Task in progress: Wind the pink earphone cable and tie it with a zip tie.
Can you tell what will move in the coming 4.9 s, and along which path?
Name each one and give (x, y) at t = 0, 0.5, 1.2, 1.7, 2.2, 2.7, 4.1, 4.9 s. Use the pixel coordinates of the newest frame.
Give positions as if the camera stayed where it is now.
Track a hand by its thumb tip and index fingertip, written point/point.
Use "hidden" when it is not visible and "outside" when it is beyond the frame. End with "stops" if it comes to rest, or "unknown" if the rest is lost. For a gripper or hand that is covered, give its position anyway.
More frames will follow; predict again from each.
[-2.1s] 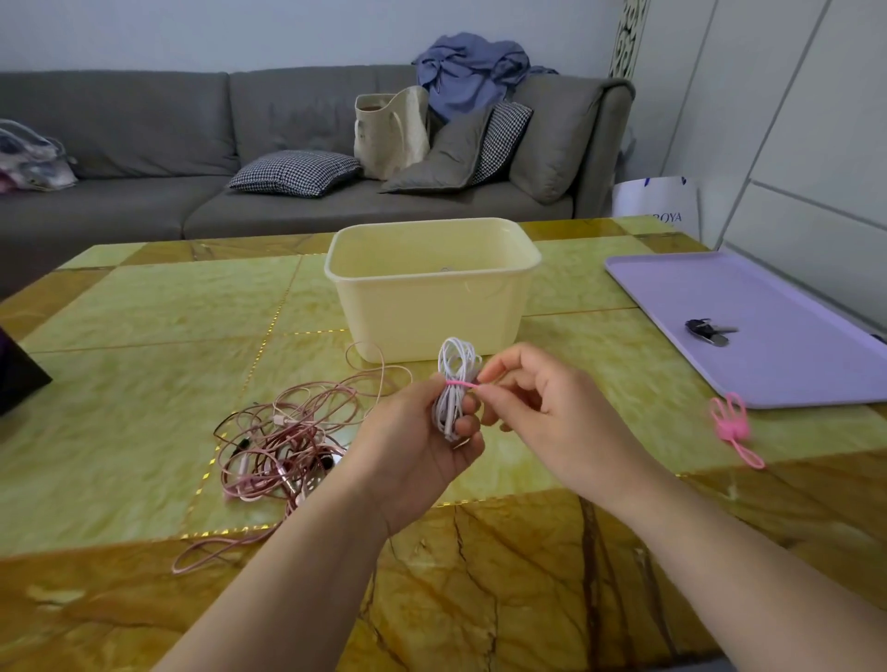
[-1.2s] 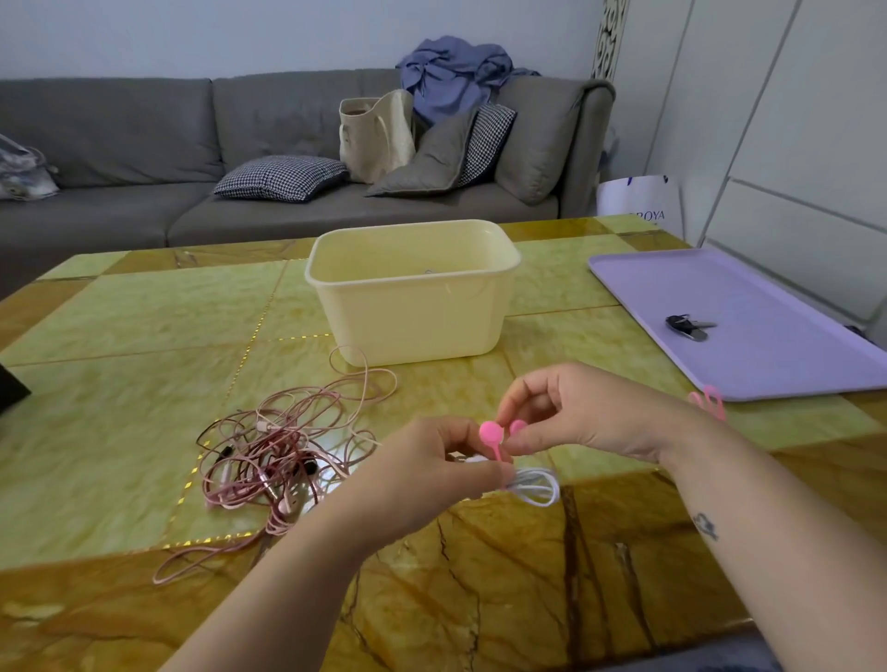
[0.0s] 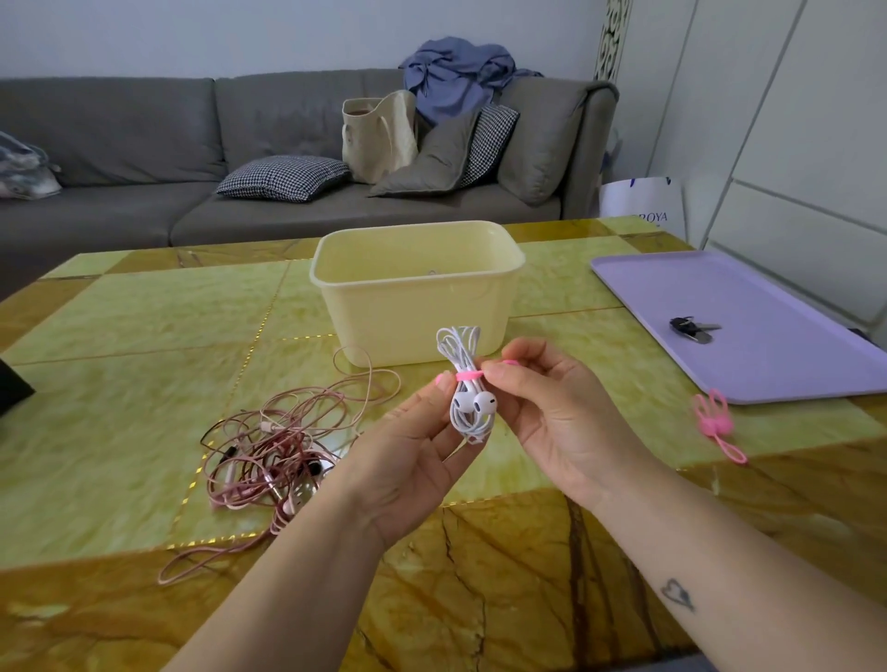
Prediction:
coiled white earphones: (467, 385) (484, 400) (489, 464) (461, 425) (474, 387) (471, 396) (453, 384) (445, 253)
pink silicone cable tie: (468, 376) (484, 398) (486, 432) (478, 424) (471, 389) (471, 401) (471, 375) (459, 253)
left hand: (460, 379)/(482, 377) (476, 393)/(508, 386) (489, 434)/(503, 424) (467, 413)/(471, 411) (478, 411)/(507, 407) (489, 401)/(503, 418) (462, 375)/(474, 379) (398, 377)/(394, 358)
right hand: (488, 374)/(502, 352) (500, 384)/(459, 361) (490, 464)/(473, 451) (460, 449)/(471, 416) (466, 392)/(486, 385) (479, 399)/(475, 392) (466, 379)/(480, 359) (459, 251)/(462, 246)

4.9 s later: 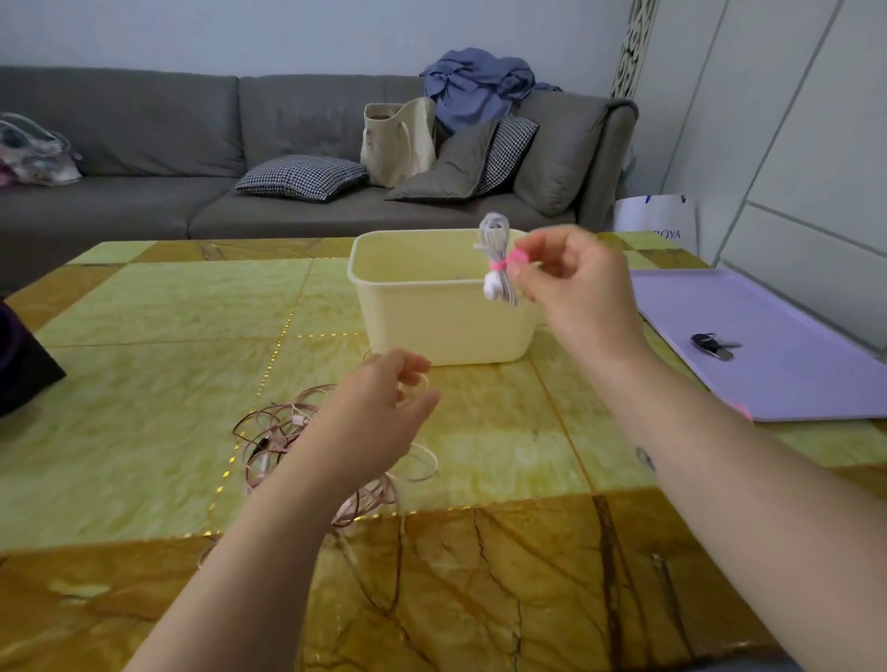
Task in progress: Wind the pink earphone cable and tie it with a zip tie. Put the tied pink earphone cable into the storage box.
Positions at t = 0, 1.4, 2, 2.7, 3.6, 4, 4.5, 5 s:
tangled pink earphones: (298, 443) (356, 418) (444, 428) (431, 423) (455, 424) (471, 462) (455, 468) (452, 422)
tangled dark red earphones: (269, 443) (345, 426) (431, 425) (451, 443) (458, 381) (475, 448) (507, 492) (534, 447)
left hand: (442, 378)/(437, 359) (295, 413)/(324, 393) (357, 426)/(351, 416) (431, 440)/(442, 406) (373, 335)/(416, 337) (440, 422)/(455, 438) (388, 426)/(406, 399) (377, 359)/(394, 377)
right hand: (510, 259)/(514, 254) (466, 342)/(453, 357) (621, 346)/(606, 364) (440, 465)/(442, 418) (537, 338)/(517, 410) (529, 441)/(523, 407) (511, 474)/(495, 475) (551, 392)/(535, 385)

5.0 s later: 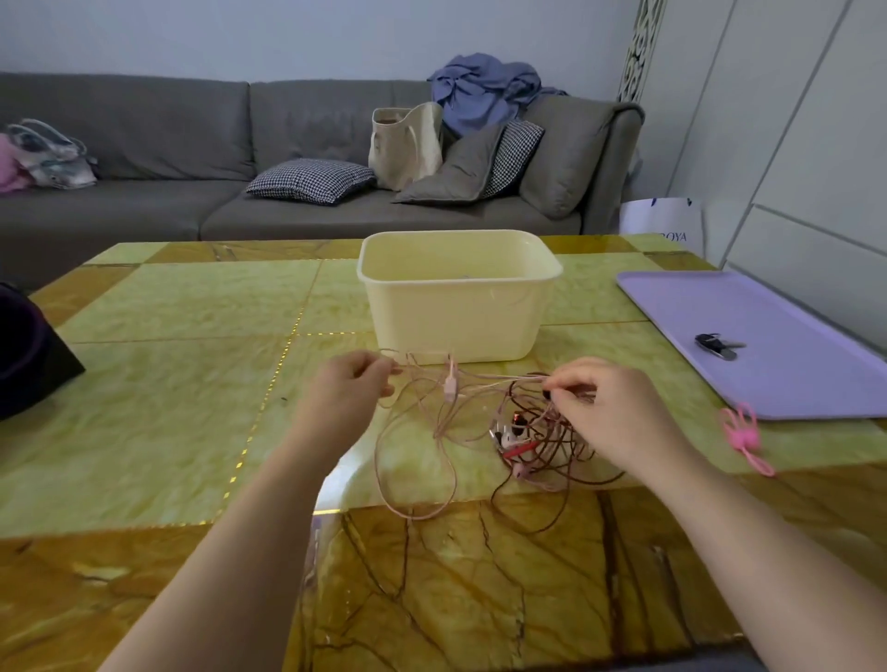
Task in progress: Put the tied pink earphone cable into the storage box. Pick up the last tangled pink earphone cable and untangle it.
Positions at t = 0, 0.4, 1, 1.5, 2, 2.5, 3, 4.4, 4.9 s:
tangled pink earphones: (457, 416) (440, 420) (419, 459) (381, 452) (427, 413) (368, 437) (407, 450) (399, 448) (423, 447)
tangled dark red earphones: (538, 441) (518, 430) (503, 436) (514, 416) (530, 387) (534, 414) (527, 405) (449, 387) (461, 393)
left hand: (385, 354)/(402, 371) (337, 341)/(335, 345) (321, 342)/(335, 345) (491, 439)/(514, 433) (362, 376)/(385, 377) (540, 432)/(536, 395) (367, 347)/(382, 336) (329, 352)/(341, 342) (390, 383)/(376, 307)
right hand: (554, 386)/(539, 380) (579, 352)/(558, 351) (543, 367)/(532, 363) (504, 443)/(521, 400) (616, 315)/(606, 300) (505, 380)/(502, 350) (558, 315)/(551, 305) (614, 310)/(588, 364) (553, 329)/(509, 347)

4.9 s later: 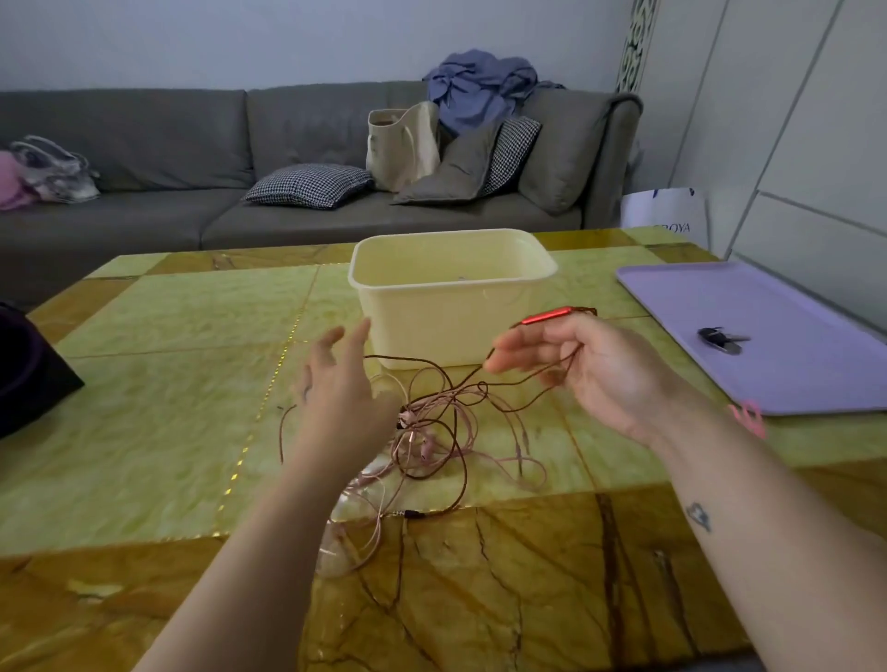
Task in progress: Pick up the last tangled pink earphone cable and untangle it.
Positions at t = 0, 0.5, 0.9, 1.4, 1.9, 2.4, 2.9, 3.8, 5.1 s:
tangled pink earphones: (416, 454) (432, 478) (416, 459) (438, 466) (442, 475) (448, 484) (431, 488) (414, 462) (435, 491)
tangled dark red earphones: (450, 399) (474, 413) (467, 407) (466, 431) (474, 448) (479, 447) (495, 432) (456, 413) (470, 433)
left hand: (381, 390)/(365, 313) (434, 404)/(440, 397) (396, 384)/(402, 378) (453, 378)/(468, 380) (482, 376)/(439, 374) (502, 410)/(453, 387) (472, 410)/(470, 376) (398, 363)/(413, 364) (462, 362)/(474, 384)
right hand: (543, 331)/(498, 351) (586, 274)/(535, 257) (558, 353)/(555, 332) (514, 369)/(505, 325) (468, 364)/(446, 371) (477, 344)/(470, 357) (603, 283)/(615, 306) (481, 458)/(495, 452) (452, 392)/(451, 391)

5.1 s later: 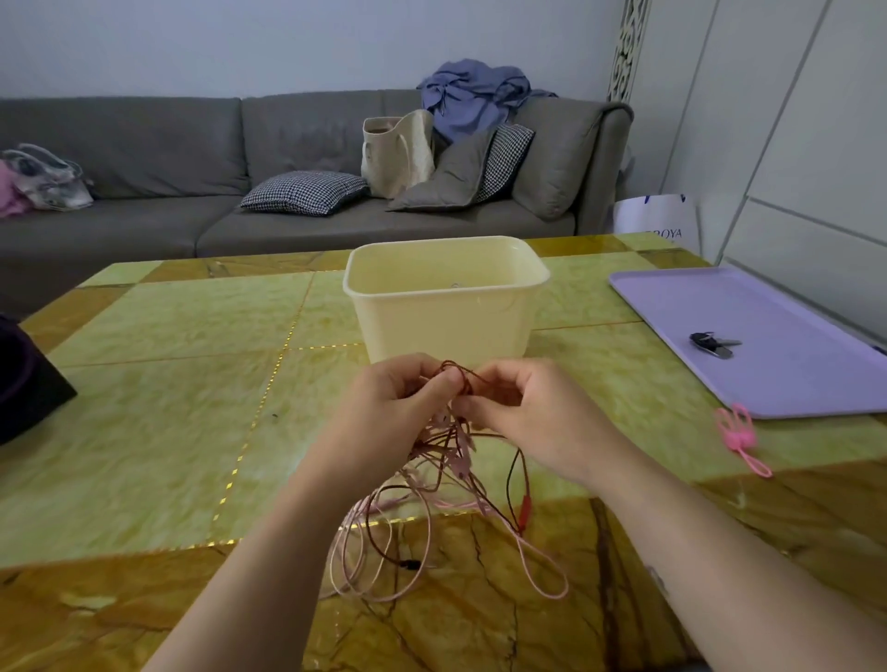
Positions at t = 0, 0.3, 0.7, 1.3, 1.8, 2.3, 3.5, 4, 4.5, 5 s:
tangled pink earphones: (430, 499) (416, 505) (415, 499) (414, 489) (394, 471) (383, 467) (403, 487) (396, 501) (411, 495) (398, 474)
tangled dark red earphones: (464, 441) (458, 442) (443, 434) (448, 417) (471, 394) (459, 396) (499, 383) (501, 403) (509, 429) (461, 404)
left hand: (456, 370)/(468, 391) (445, 413)/(447, 434) (424, 339)/(426, 433) (434, 370)/(403, 411) (334, 399)/(374, 360) (305, 414)/(340, 371) (483, 378)/(484, 383) (440, 432)/(464, 404) (458, 444)/(449, 450) (374, 373)/(380, 365)
right hand: (447, 400)/(446, 398) (493, 379)/(490, 381) (471, 376)/(454, 399) (482, 376)/(497, 410) (585, 315)/(576, 364) (569, 361)/(554, 355) (560, 295)/(557, 341) (595, 294)/(583, 330) (547, 323)/(582, 373) (510, 379)/(512, 392)

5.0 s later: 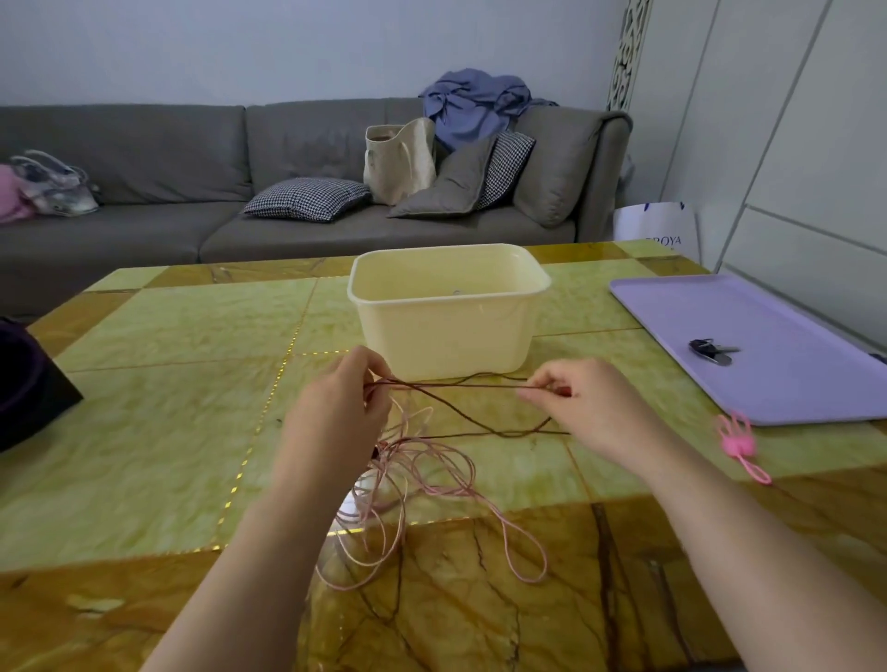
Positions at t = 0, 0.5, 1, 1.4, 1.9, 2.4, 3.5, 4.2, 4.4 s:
tangled pink earphones: (402, 478) (404, 473) (394, 470) (395, 481) (401, 484) (402, 499) (415, 496) (360, 495) (367, 502)
tangled dark red earphones: (464, 409) (514, 411) (504, 417) (491, 424) (463, 423) (450, 435) (461, 440) (449, 460) (445, 460)
left hand: (379, 379)/(384, 371) (400, 394)/(404, 389) (331, 385)/(366, 385) (361, 449)/(381, 399) (358, 402)/(401, 407) (439, 401)/(437, 393) (423, 389)/(438, 383) (357, 367)/(362, 387) (352, 355)/(376, 384)
right hand: (512, 384)/(514, 397) (619, 343)/(574, 338) (601, 348)/(560, 350) (535, 412)/(550, 348) (438, 412)/(439, 415) (447, 392)/(444, 428) (461, 419)/(460, 431) (558, 368)/(549, 377) (550, 407)/(541, 403)

